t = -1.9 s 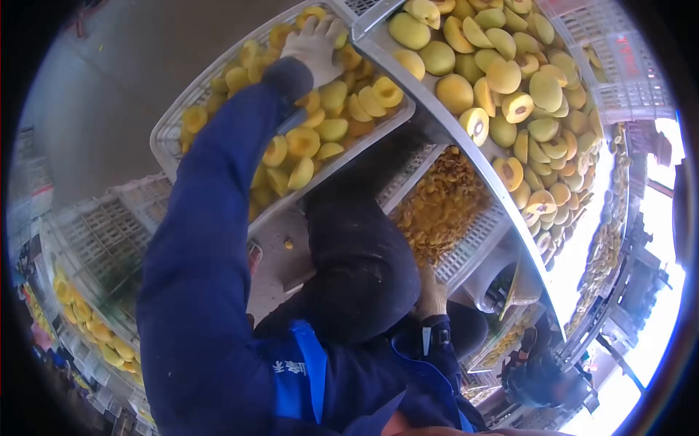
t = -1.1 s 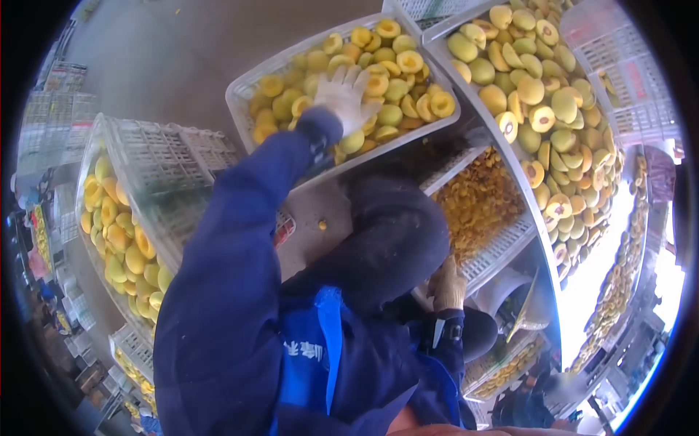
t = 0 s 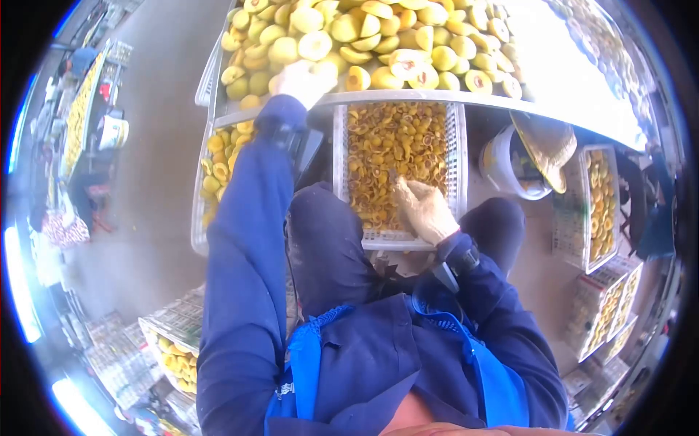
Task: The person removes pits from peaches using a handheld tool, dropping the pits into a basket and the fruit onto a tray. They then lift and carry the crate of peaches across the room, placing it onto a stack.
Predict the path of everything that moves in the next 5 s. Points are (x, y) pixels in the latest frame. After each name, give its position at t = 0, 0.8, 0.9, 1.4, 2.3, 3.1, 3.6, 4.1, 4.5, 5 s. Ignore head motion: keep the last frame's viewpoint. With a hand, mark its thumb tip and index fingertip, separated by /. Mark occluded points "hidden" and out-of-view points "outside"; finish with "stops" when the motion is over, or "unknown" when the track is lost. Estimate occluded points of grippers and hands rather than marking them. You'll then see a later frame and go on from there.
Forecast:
metal loop pitting tool: (401, 183) (391, 205) (378, 215) (369, 248) (395, 225) (396, 189) (355, 161) (346, 176) (343, 187) (353, 193)
yellow peach half: (323, 72) (385, 197) (375, 209) (372, 231) (402, 206) hidden hidden hidden hidden hidden
yellow peach half: hidden hidden hidden hidden hidden (237, 81) (269, 118) (329, 179) (342, 183) (355, 183)
left hand: (328, 70)/(316, 74) (351, 180)/(386, 159) (347, 196)/(378, 172) (374, 224)/(386, 218) (395, 188)/(408, 191) (251, 88)/(243, 75) (245, 119)/(277, 92) (344, 167)/(345, 152) (318, 158)/(346, 157) (345, 153)/(368, 163)
right hand: (399, 182)/(400, 206) (394, 228)/(391, 230) (381, 237)/(384, 238) (373, 270)/(379, 277) (399, 230)/(393, 263) (397, 192)/(399, 214) (359, 180)/(356, 196) (343, 198)/(345, 197) (342, 213)/(351, 208) (362, 207)/(368, 240)

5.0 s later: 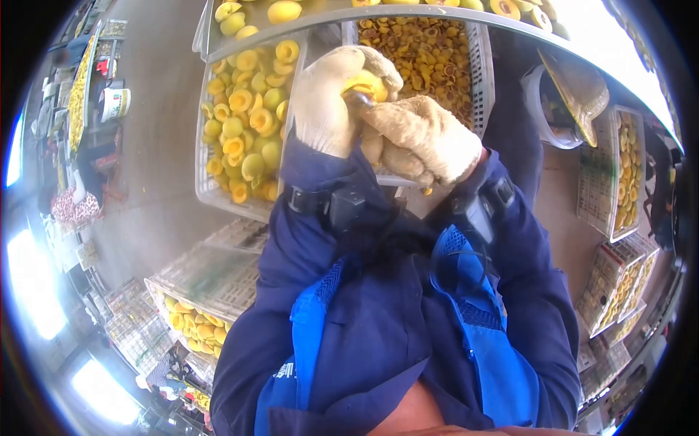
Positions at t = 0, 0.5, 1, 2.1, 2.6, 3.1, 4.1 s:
metal loop pitting tool: (362, 100) (425, 118) (383, 64) (361, 91) (374, 102) (416, 104) (333, 82)
yellow peach half: (284, 12) (284, 12) (272, 14) (355, 84) (374, 88) hidden hidden
yellow peach half: hidden hidden hidden (270, 9) (270, 9) (274, 11) (329, 72)
left hand: (349, 52)/(379, 64) (259, 40)/(246, 33) (236, 9)/outside (324, 58)/(367, 55) (359, 63)/(393, 63) (267, 7)/(252, 8) (292, 55)/(323, 37)
right hand: (373, 116)/(382, 162) (425, 122)/(431, 148) (389, 80)/(388, 105) (380, 98)/(372, 150) (384, 108)/(380, 151) (418, 113)/(428, 123) (331, 104)/(341, 116)

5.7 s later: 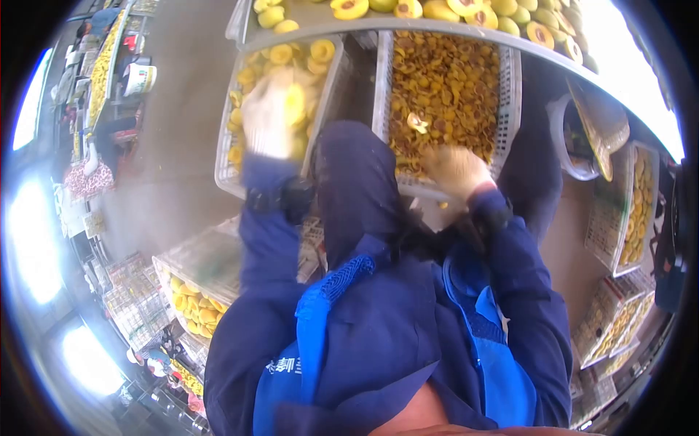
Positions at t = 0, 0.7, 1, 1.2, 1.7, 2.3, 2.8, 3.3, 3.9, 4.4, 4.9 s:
metal loop pitting tool: hidden (423, 100) (378, 65) (380, 78) (377, 113) (389, 113) (381, 104) (396, 118) (439, 138) (370, 116) (387, 120)
yellow peach half: (286, 27) (292, 7) (351, 54) (363, 77) (383, 94) (337, 78) (387, 92) (410, 98) (286, 93) (383, 96) (399, 106)
left hand: (300, 78)/(295, 75) outside (359, 47)/(365, 27) (356, 58)/(357, 41) (326, 42)/(378, 68) (276, 55)/(330, 54) (319, 65)/(377, 71) (343, 62)/(399, 75) (240, 72)/(282, 76) (312, 67)/(360, 75) (325, 73)/(378, 85)
right hand: (428, 164)/(438, 165) (427, 118)/(428, 134) (376, 94)/(383, 109) (375, 108)/(393, 117) (389, 123)/(393, 175) (399, 123)/(388, 160) (405, 108)/(392, 168) (403, 136)/(417, 147) (447, 148)/(454, 164) (378, 126)/(369, 158) (397, 123)/(386, 166)

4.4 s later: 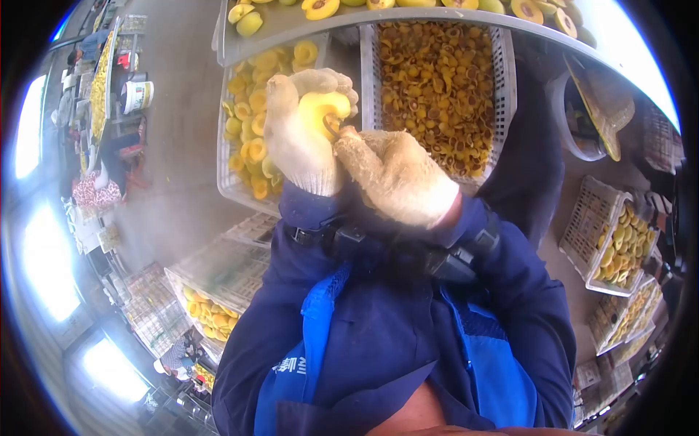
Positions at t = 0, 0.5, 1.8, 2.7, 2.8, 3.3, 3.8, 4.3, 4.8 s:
metal loop pitting tool: (334, 125) (350, 127) (372, 96) (401, 134) (407, 159) (420, 169) (426, 148) (435, 116) (401, 146)
yellow peach half: (323, 112) (337, 120) hidden hidden hidden hidden hidden hidden hidden
yellow peach half: (320, 7) (320, 7) (359, 90) (407, 103) (390, 101) (311, 119) hidden hidden hidden
yellow peach half: hidden hidden hidden hidden hidden hidden hidden (380, 99) (389, 150)
left hand: (267, 86)/(320, 83) (280, 90)/(340, 91) (311, 73)/(361, 49) (384, 68)/(422, 79) (365, 68)/(403, 71) (313, 104)/(319, 96) outside (333, 81)/(385, 53) (347, 128)/(390, 104)
right hand: (339, 137)/(342, 166) (358, 131)/(358, 174) (365, 142)/(362, 131) (421, 156)/(423, 187) (424, 178)/(424, 202) (431, 174)/(452, 184) (465, 154)/(460, 170) (437, 144)/(409, 170) (398, 176)/(394, 175)

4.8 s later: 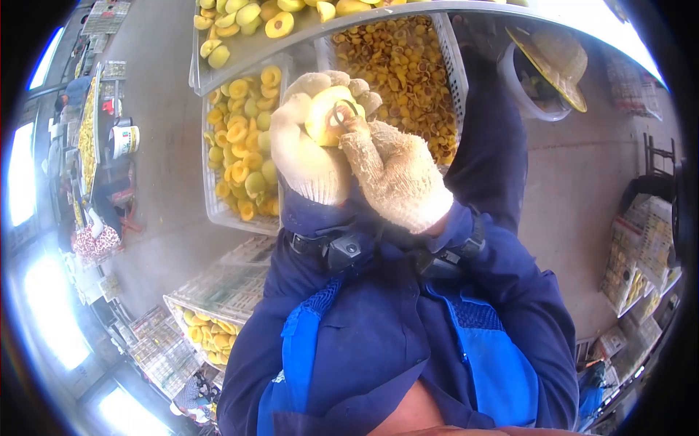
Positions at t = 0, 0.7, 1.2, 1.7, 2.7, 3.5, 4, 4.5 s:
metal loop pitting tool: (346, 116) (353, 125) (388, 132) (405, 97) (323, 102) (357, 137) (342, 94) (352, 107)
yellow peach half: (332, 116) (351, 114) (284, 122) hidden hidden hidden hidden hidden
yellow peach half: (280, 25) (280, 25) (280, 25) (281, 30) (333, 90) (338, 76) (346, 78) (352, 91)
left hand: (292, 101)/(326, 80) (324, 83)/(359, 94) (263, 93)/(291, 95) (293, 30)/(283, 22) (329, 63)/(354, 78) (319, 48)/(341, 40) (339, 60)/(353, 55) (352, 70)/(359, 65)
right hand: (347, 139)/(349, 146) (361, 132)/(373, 175) (397, 138)/(395, 168) (408, 103)/(404, 134) (340, 115)/(369, 158) (383, 136)/(382, 167) (360, 104)/(357, 135) (359, 125)/(374, 122)

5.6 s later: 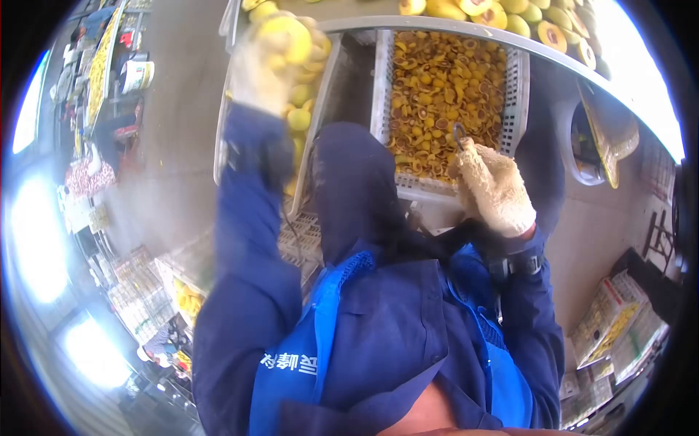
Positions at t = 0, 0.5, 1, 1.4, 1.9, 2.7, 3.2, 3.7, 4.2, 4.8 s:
metal loop pitting tool: (460, 135) (364, 158) (391, 172) (392, 181) (385, 177) (389, 190) (429, 169) (446, 165) hidden hidden
yellow peach half: (284, 40) (352, 154) (376, 163) (378, 190) (384, 176) (408, 176) (354, 146) hidden hidden hidden
left hand: (273, 28)/(290, 16) (304, 136)/(351, 109) (332, 151)/(367, 127) (338, 174)/(384, 145) (373, 159)/(387, 142) (403, 147)/(422, 162) (325, 106)/(363, 115) (270, 123)/(262, 110) (263, 115)/(248, 105) (225, 141)/(220, 145)
right hand: (460, 153)/(459, 170) (366, 192)/(365, 185) (389, 202)/(388, 209) (385, 210)/(382, 200) (384, 190)/(377, 214) (408, 197)/(398, 240) (435, 179)/(427, 205) (451, 173)/(444, 198) (446, 167)/(444, 188) (454, 157)/(449, 181)

